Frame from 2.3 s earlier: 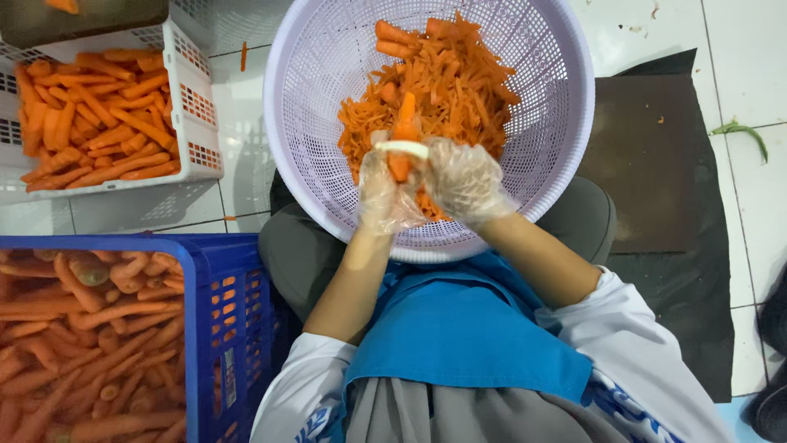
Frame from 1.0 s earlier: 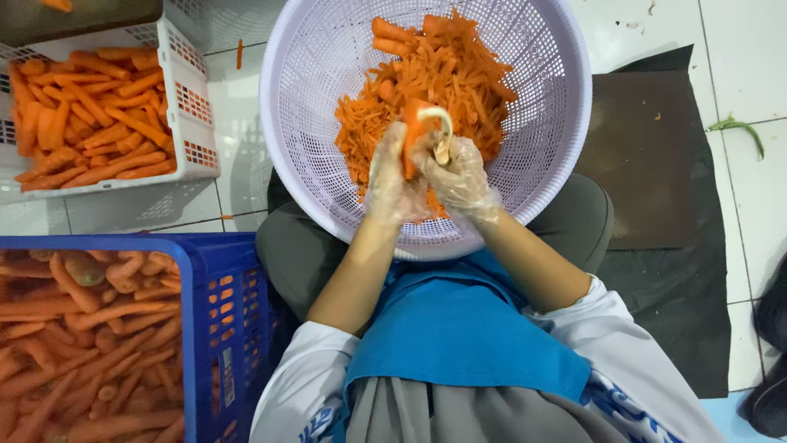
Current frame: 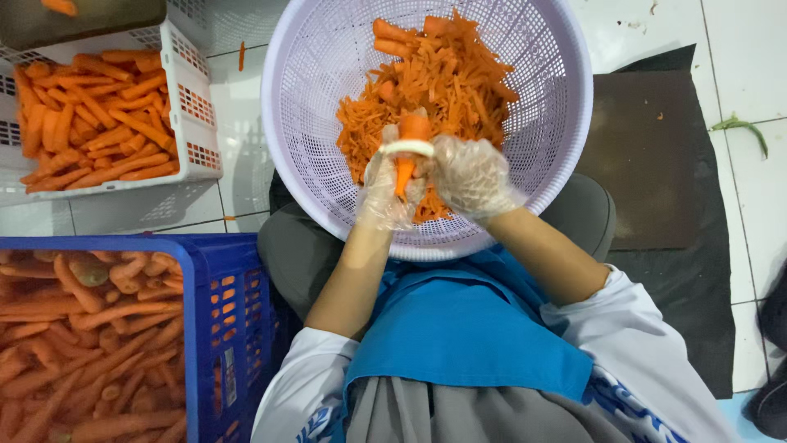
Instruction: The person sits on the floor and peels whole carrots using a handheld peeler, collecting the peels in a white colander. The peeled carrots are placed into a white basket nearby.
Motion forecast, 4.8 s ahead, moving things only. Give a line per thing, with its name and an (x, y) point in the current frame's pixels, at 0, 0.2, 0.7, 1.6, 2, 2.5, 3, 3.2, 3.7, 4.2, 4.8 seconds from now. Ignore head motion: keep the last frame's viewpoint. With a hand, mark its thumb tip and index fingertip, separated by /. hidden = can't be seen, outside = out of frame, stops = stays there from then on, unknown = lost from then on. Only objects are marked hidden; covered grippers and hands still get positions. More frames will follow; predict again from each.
white handheld peeler: (409, 148) (470, 71) (437, 93) (437, 106) (449, 76) (423, 128) (415, 117) (483, 57) (466, 63) (407, 137) (479, 57)
left hand: (383, 129)/(424, 147) (388, 135)/(430, 141) (385, 128)/(420, 128) (371, 131)/(395, 119) (383, 131)/(418, 142) (374, 126)/(398, 109) (374, 124)/(407, 136) (366, 138)/(404, 134) (369, 136)/(409, 123) (375, 135)/(406, 133) (374, 135)/(412, 127)
right hand: (418, 158)/(443, 153) (477, 87)/(475, 108) (458, 110)/(476, 126) (448, 122)/(460, 126) (454, 92)/(469, 107) (435, 147)/(448, 150) (423, 134)/(456, 143) (478, 77)/(486, 102) (474, 85)/(480, 94) (424, 152)/(442, 152) (476, 73)/(474, 98)

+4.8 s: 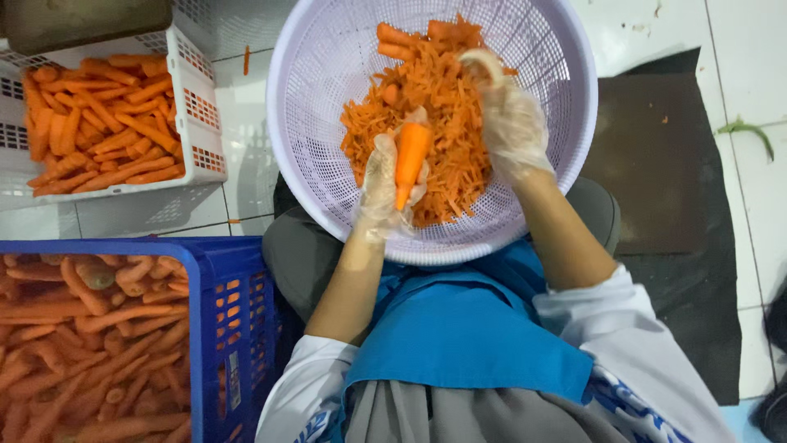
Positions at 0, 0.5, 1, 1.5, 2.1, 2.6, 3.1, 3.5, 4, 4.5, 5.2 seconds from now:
white handheld peeler: (484, 63) (422, 124) (499, 59) (413, 140) (448, 92) (447, 97) (469, 78) (467, 76) (504, 72) (494, 85) (491, 83)
pointed carrot: (409, 161) (408, 161) (399, 160) (409, 162) (403, 158) (404, 144) (403, 153) (413, 156) (446, 121) (261, 61) hidden
left hand: (379, 138)/(417, 131) (383, 131)/(415, 144) (379, 145)/(406, 133) (386, 138)/(410, 131) (384, 135)/(422, 137) (374, 129)/(412, 132) (379, 130)/(407, 163) (395, 134)/(424, 133) (399, 125)/(391, 121) (255, 88)/(262, 85) (406, 232)/(417, 200)
right hand: (481, 78)/(479, 103) (436, 142)/(449, 138) (493, 85)/(491, 100) (422, 154)/(443, 149) (457, 114)/(482, 128) (455, 116)/(463, 121) (470, 102)/(478, 117) (467, 101)/(456, 119) (466, 97)/(468, 96) (468, 98)/(464, 109) (464, 100)/(467, 116)

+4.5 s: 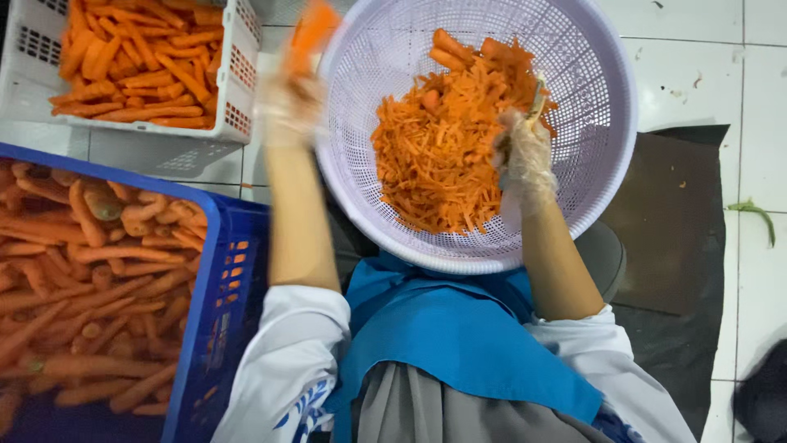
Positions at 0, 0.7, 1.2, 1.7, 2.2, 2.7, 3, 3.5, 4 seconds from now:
white handheld peeler: (537, 102) (538, 100) (554, 104) (547, 97) (556, 82) (441, 156) (452, 145) (444, 161) (462, 138)
short blunt carrot: (430, 100) (430, 100) (432, 98) (433, 96) (434, 95) (438, 143) (443, 161) (442, 152) (442, 151)
left hand: (298, 63)/(306, 61) (436, 232)/(449, 203) (441, 104)/(450, 70) (425, 105)/(432, 90) (429, 110)/(426, 107) (418, 130)/(439, 126) (425, 144)/(444, 142) (421, 137)/(447, 136) (417, 138)/(442, 136)
right hand: (510, 111)/(502, 121) (508, 112)/(507, 128) (526, 110)/(520, 130) (516, 116)/(512, 126) (535, 112)/(534, 120) (454, 172)/(468, 172) (466, 161)/(480, 162) (462, 168)/(476, 170) (480, 152)/(486, 156)

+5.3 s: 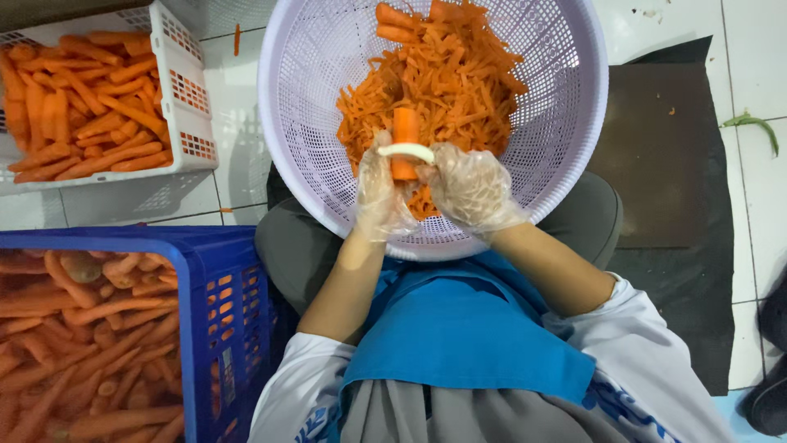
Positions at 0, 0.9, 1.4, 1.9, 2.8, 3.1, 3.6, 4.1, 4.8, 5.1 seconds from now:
white handheld peeler: (408, 151) (467, 69) (414, 121) (409, 142) (409, 140) (467, 64) (469, 69) (467, 72) (444, 113) (423, 119)
short blunt carrot: (405, 143) (405, 147) (403, 145) (406, 144) (405, 148) (408, 150) (405, 153) (421, 167) (403, 142) (410, 154)
left hand: (383, 138)/(406, 134) (378, 136)/(412, 134) (380, 139)/(404, 130) (382, 145)/(400, 134) (378, 140)/(405, 134) (380, 144)/(409, 135) (379, 143)/(415, 136) (402, 145)/(421, 144) (372, 121)/(401, 105) (383, 125)/(421, 134)
right hand: (429, 160)/(444, 158) (465, 91)/(482, 115) (426, 134)/(448, 136) (421, 163)/(435, 156) (432, 151)/(442, 150) (472, 97)/(477, 108) (466, 95)/(478, 110) (464, 102)/(453, 115) (455, 126)/(459, 131) (435, 138)/(447, 124)

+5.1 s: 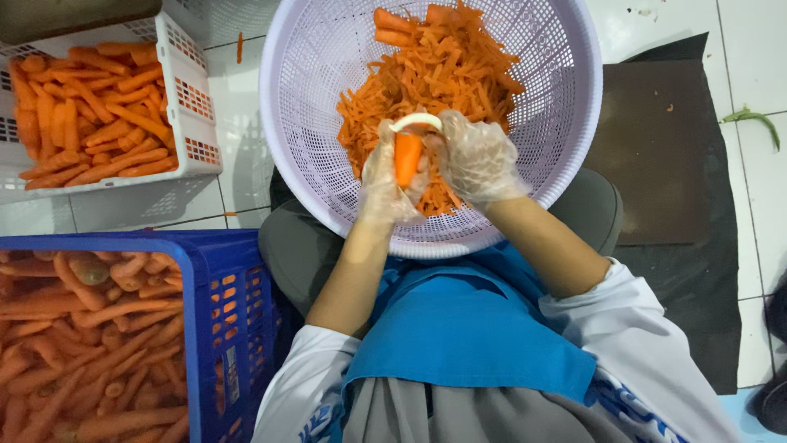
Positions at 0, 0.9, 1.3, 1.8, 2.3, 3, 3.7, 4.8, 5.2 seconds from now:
white handheld peeler: (418, 121) (470, 64) (414, 132) (458, 77) (447, 81) (450, 82) (410, 125) (433, 109) (411, 150)
left hand: (380, 127)/(418, 135) (374, 135)/(418, 131) (376, 130)/(411, 125) (373, 130)/(409, 120) (370, 135)/(416, 132) (379, 139)/(420, 139) (382, 135)/(405, 123) (383, 138)/(416, 134) (381, 133)/(416, 136)
right hand: (431, 139)/(442, 124) (464, 85)/(476, 100) (424, 148)/(438, 134) (468, 99)/(474, 104) (458, 106)/(474, 120) (462, 97)/(479, 115) (433, 129)/(452, 129) (447, 122)/(470, 131) (436, 150)/(444, 148)

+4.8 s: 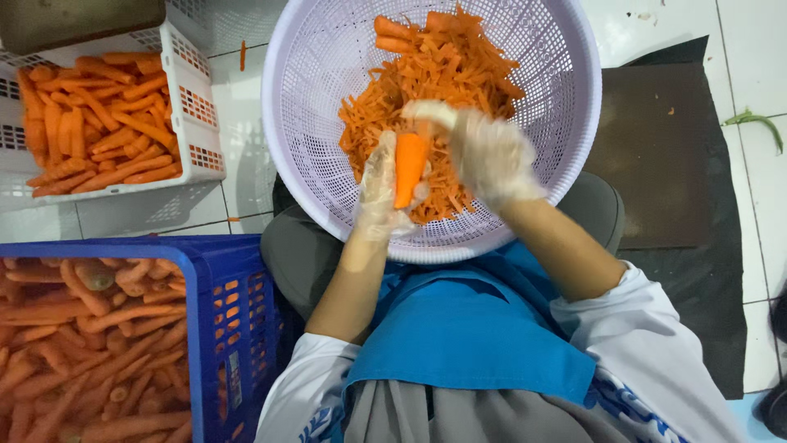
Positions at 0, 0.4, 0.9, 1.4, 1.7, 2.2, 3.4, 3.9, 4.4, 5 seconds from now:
white handheld peeler: (432, 112) (409, 153) (462, 79) (446, 91) (416, 132) (411, 119) (487, 73) (514, 61) (396, 136) (469, 77)
short blunt carrot: (409, 169) (407, 162) (403, 154) (407, 163) (403, 159) (400, 154) (450, 115) (73, 34) hidden hidden
long slender carrot: (393, 28) (393, 28) (393, 28) (393, 28) (393, 28) (393, 28) (393, 28) (393, 28) (393, 28) (395, 71)
left hand: (382, 142)/(415, 137) (379, 137)/(415, 138) (376, 126)/(414, 126) (379, 131)/(423, 132) (376, 127)/(416, 122) (381, 126)/(413, 143) (446, 135)/(437, 117) outside (370, 111)/(364, 111) (385, 83)/(390, 87)
right hand: (446, 124)/(468, 134) (435, 153)/(443, 151) (467, 106)/(461, 120) (456, 111)/(472, 123) (439, 145)/(449, 146) (429, 137)/(442, 134) (457, 117)/(464, 110) (477, 93)/(483, 95) (396, 151)/(409, 173) (476, 103)/(470, 109)

